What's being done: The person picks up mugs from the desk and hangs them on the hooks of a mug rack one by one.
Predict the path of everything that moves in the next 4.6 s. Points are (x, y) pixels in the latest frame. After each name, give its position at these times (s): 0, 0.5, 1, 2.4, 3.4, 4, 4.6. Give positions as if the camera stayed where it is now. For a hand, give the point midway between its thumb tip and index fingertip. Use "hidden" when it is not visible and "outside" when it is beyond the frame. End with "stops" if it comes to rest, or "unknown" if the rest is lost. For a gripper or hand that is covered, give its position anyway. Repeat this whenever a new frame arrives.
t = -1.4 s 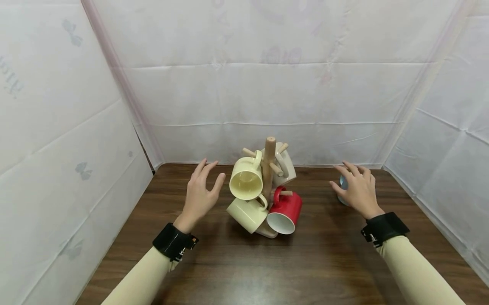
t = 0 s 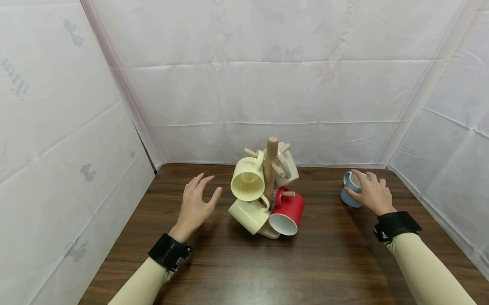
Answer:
light blue mug: (351, 190) (351, 190) (352, 190) (344, 182) (320, 197) (300, 207) (296, 208)
left hand: (211, 185) (211, 187) (212, 190) (220, 184) (256, 202) (277, 218) (275, 219)
right hand: (344, 180) (342, 181) (343, 182) (344, 180) (329, 201) (309, 211) (305, 210)

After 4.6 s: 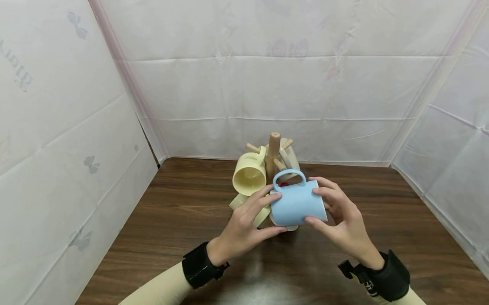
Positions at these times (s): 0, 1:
light blue mug: (297, 203) (290, 191)
left hand: (275, 215) (270, 200)
right hand: (305, 206) (298, 192)

